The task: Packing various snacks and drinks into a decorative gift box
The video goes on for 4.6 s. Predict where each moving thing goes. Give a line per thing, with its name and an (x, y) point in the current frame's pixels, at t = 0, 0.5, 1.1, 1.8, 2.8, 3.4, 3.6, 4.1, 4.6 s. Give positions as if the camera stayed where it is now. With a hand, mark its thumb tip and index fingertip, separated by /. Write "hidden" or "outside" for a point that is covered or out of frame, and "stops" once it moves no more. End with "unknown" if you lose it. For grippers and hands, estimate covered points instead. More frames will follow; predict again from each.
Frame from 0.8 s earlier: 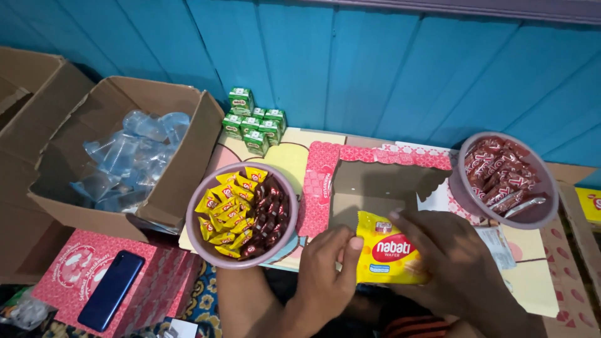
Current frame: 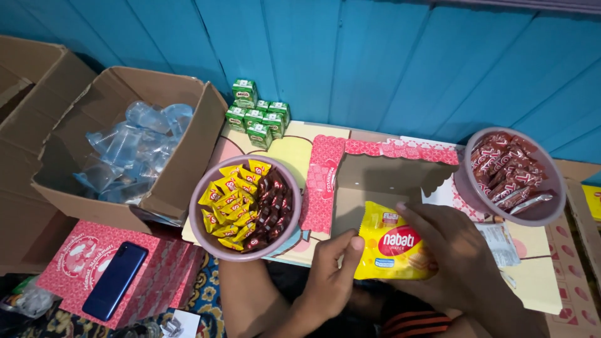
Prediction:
yellow Nabati wafer packet: (399, 242) (398, 242) (388, 243) (405, 239) (413, 248) (403, 245) (410, 242) (405, 240) (363, 228)
left hand: (361, 244)/(365, 258) (353, 256)/(355, 277) (378, 264)/(376, 245) (391, 296)/(388, 233) (374, 232)/(363, 241) (359, 223)/(367, 236) (371, 243)/(365, 253) (349, 251)/(357, 252) (341, 244)/(342, 232)
right hand: (391, 276)/(402, 210) (392, 277)/(400, 211) (379, 275)/(390, 209) (392, 270)/(407, 251) (418, 259)/(414, 238) (418, 254)/(407, 234) (422, 253)/(413, 233) (418, 251)/(412, 231) (429, 252)/(414, 225)

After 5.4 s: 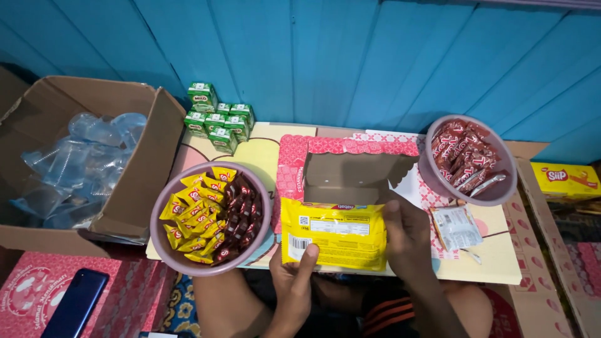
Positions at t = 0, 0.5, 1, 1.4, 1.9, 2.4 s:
yellow Nabati wafer packet: (334, 235) (332, 231) (324, 227) (323, 226) (327, 226) (331, 220)
left hand: (314, 252)/(315, 243) (310, 250)/(310, 234) (304, 248)/(305, 233) (304, 246)/(303, 229) (308, 244)/(306, 229) (312, 241)/(311, 229)
right hand: (388, 205)/(374, 220) (382, 214)/(367, 209) (369, 227)/(362, 233) (374, 233)/(361, 234) (366, 249)/(368, 247) (370, 246)/(369, 240)

